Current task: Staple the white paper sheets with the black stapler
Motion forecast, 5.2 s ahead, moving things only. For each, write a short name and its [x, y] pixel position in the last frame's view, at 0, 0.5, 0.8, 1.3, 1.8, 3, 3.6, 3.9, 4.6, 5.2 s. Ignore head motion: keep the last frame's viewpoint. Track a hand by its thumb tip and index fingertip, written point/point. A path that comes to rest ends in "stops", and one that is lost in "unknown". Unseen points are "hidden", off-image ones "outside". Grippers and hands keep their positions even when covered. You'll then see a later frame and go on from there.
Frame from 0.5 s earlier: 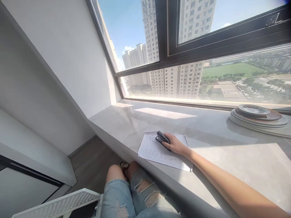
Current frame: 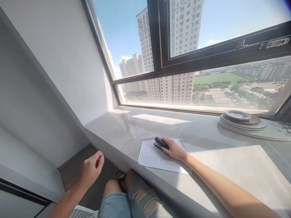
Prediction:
left hand: [103, 157]/[102, 162] [145, 131]/[149, 129] [143, 136]/[148, 132] [139, 141]/[143, 135] [140, 136]/[144, 132] [140, 136]/[143, 134] [140, 137]/[143, 135] [140, 137]/[143, 136] [137, 136]/[140, 132] [153, 147]/[155, 141]

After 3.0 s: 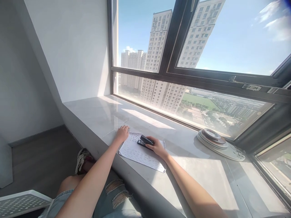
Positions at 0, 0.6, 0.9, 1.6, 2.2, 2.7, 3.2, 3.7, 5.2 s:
left hand: [127, 131]/[130, 129] [126, 132]/[129, 130] [126, 131]/[129, 131] [124, 129]/[129, 127] [137, 144]/[140, 139] [135, 142]/[137, 136] [131, 139]/[134, 135] [131, 139]/[133, 135] [139, 136]/[143, 136]

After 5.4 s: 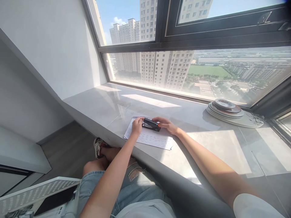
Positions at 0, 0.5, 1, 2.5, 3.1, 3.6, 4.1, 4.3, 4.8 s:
black stapler: [151, 125] [151, 125] [151, 124] [151, 125] [150, 123] [146, 121] [147, 122] [147, 122] [156, 121]
left hand: [141, 119]/[145, 118] [141, 119]/[145, 118] [141, 119]/[145, 118] [136, 116]/[140, 118] [135, 117]/[139, 117] [143, 123]/[143, 122] stops
right hand: [158, 125]/[153, 120] [159, 126]/[153, 121] [160, 126]/[153, 121] [161, 127]/[151, 121] [152, 126]/[148, 123] [155, 125]/[146, 120] [157, 126]/[146, 122] [157, 126]/[147, 121] [153, 122]/[159, 124]

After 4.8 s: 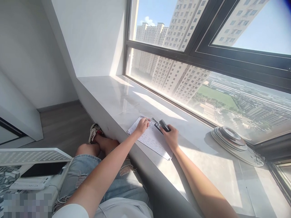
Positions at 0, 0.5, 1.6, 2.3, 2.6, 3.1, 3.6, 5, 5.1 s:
left hand: [149, 122]/[150, 122] [157, 123]/[160, 126] [160, 128]/[156, 136] [156, 122]/[156, 124] [152, 124]/[154, 127] [141, 113]/[143, 110] [140, 112]/[142, 112] [150, 121]/[153, 121] [151, 122]/[153, 120]
right hand: [160, 126]/[165, 131] [160, 129]/[159, 123] [160, 133]/[156, 132] [166, 130]/[163, 130] [171, 129]/[167, 129] [177, 124]/[176, 124] [186, 132]/[185, 132] [164, 133]/[163, 129] [164, 133]/[163, 129]

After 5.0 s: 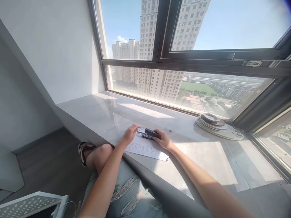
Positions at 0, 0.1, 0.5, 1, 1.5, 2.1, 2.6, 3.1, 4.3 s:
black stapler: [151, 134] [151, 133] [151, 134] [151, 134] [151, 135] [153, 134] [151, 134] [162, 139] [155, 138]
left hand: [137, 128]/[141, 128] [139, 129]/[141, 127] [142, 133]/[144, 131] [141, 133]/[143, 132] [138, 132]/[138, 129] [147, 134]/[145, 132] [122, 125]/[119, 122] [122, 127]/[118, 123] [119, 128]/[118, 125]
right hand: [154, 136]/[152, 132] [154, 136]/[152, 132] [154, 136]/[152, 132] [153, 137]/[152, 133] [153, 137]/[152, 133] [154, 136]/[152, 131] [153, 137]/[151, 132] [164, 142]/[163, 136] [153, 131]/[149, 127]

